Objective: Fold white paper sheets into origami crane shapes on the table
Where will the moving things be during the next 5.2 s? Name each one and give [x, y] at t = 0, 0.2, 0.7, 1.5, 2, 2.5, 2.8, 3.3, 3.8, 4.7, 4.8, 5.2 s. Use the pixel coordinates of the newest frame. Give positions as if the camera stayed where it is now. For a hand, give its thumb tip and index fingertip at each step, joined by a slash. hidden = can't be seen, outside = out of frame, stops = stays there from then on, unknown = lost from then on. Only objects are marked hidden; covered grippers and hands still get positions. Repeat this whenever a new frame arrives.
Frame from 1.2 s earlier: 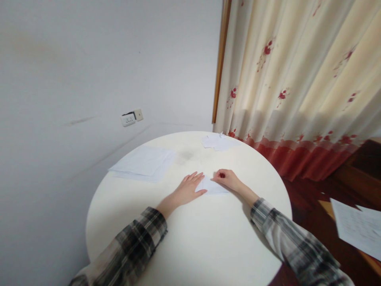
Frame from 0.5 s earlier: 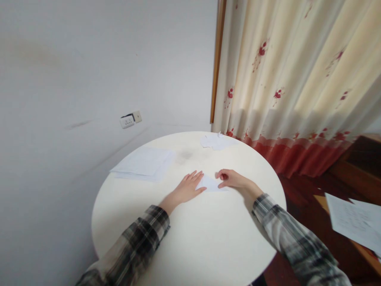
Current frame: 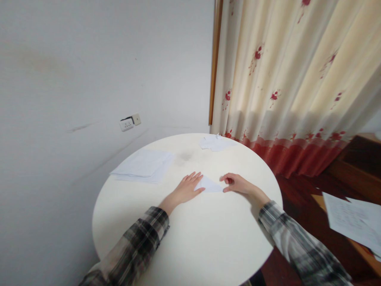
white folded origami paper: [209, 184] [208, 184] [208, 180] [205, 182] [203, 182] [203, 182] [202, 182] [201, 178] [200, 181] stops
left hand: [204, 188]/[203, 176] [203, 186]/[202, 175] [210, 186]/[204, 173] [209, 189]/[203, 173] [205, 190]/[201, 171] [203, 191]/[200, 171] [202, 188]/[201, 173] [202, 181]/[200, 173] [196, 189]/[195, 172] [197, 187]/[196, 176] stops
right hand: [224, 191]/[221, 182] [222, 180]/[222, 182] [212, 170]/[221, 178] [209, 178]/[209, 175] [209, 180]/[206, 174] stops

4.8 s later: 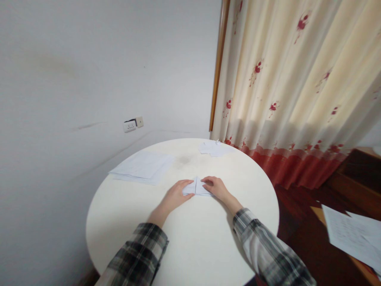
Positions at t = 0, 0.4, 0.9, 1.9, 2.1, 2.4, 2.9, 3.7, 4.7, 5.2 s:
left hand: [192, 193]/[193, 182] [191, 193]/[193, 181] [190, 193]/[192, 181] [191, 192]/[191, 180] [191, 190]/[191, 181] [192, 189]/[192, 181] [191, 188]/[190, 181] [192, 189]/[191, 181] [188, 181]/[191, 177] [192, 179]/[192, 179]
right hand: [204, 186]/[201, 182] [204, 186]/[201, 182] [204, 186]/[201, 182] [204, 187]/[200, 183] [204, 186]/[200, 183] [199, 185]/[198, 184] [197, 194]/[197, 183] [202, 188]/[198, 185] [203, 177]/[215, 161] [199, 183]/[200, 176]

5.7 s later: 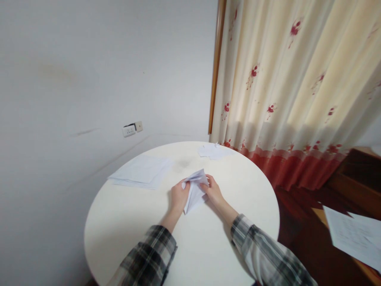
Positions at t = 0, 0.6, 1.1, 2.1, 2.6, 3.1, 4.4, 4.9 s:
left hand: [188, 182]/[189, 179] [189, 185]/[192, 180] [188, 186]/[192, 178] [181, 177]/[190, 177] [185, 178]/[190, 177] [187, 185]/[187, 178] [195, 190]/[195, 179] [195, 190]/[195, 180]

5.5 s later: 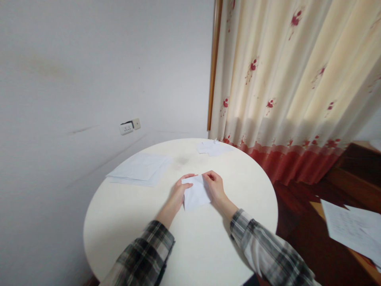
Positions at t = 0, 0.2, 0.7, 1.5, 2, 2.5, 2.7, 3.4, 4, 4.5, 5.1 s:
white folded origami paper: [196, 192] [196, 192] [197, 191] [197, 191] [196, 190] [199, 188] [198, 188] [195, 187] [193, 189] [193, 188] [194, 181]
left hand: [194, 185]/[193, 176] [195, 182]/[192, 176] [192, 178]/[190, 177] [191, 178]/[189, 178] [193, 179]/[190, 178] [194, 181]/[193, 180] [194, 181]/[192, 181] [192, 186]/[191, 183] [188, 190]/[190, 186] [188, 191]/[191, 185] [187, 182]/[188, 181]
right hand: [204, 175]/[203, 178] [205, 175]/[204, 178] [207, 173]/[206, 177] [207, 173]/[206, 177] [203, 176]/[202, 176] [204, 177]/[203, 181] [202, 179]/[204, 179] [200, 184]/[202, 183] [204, 187]/[199, 184] [206, 187]/[201, 183] [204, 183]/[202, 178]

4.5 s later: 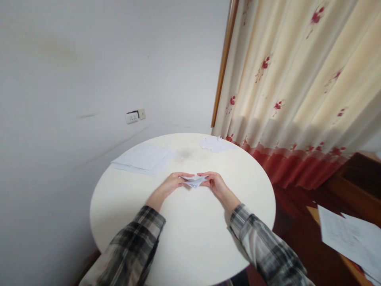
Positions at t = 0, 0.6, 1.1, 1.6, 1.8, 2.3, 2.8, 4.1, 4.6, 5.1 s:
white folded origami paper: [195, 181] [195, 174] [196, 172] [197, 171] [196, 172] [195, 173] [191, 175] [196, 176] [194, 175] [197, 176]
left hand: [189, 183]/[193, 178] [189, 175]/[190, 173] [187, 172]/[188, 169] [191, 176]/[189, 164] [191, 175]/[190, 164] [189, 174]/[189, 165] [184, 174]/[185, 171] [196, 183]/[199, 182] [197, 184]/[200, 179] [195, 180]/[199, 178]
right hand: [207, 181]/[202, 177] [205, 177]/[203, 172] [207, 175]/[205, 171] [207, 174]/[205, 170] [207, 174]/[205, 170] [206, 174]/[204, 169] [199, 176]/[199, 168] [201, 174]/[202, 178] [203, 177]/[199, 175] [205, 173]/[203, 169]

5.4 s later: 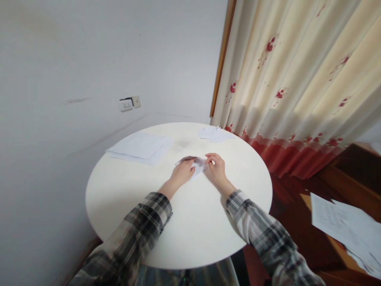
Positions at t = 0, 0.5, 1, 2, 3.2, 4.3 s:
left hand: [194, 167]/[196, 161] [194, 167]/[195, 158] [193, 170]/[197, 159] [198, 173]/[199, 164] [198, 174]/[201, 165] [200, 175]/[201, 165]
right hand: [211, 162]/[206, 165] [210, 166]/[199, 163] [207, 163]/[200, 162] [209, 166]/[202, 165] [206, 165]/[203, 166] [201, 167]/[198, 166]

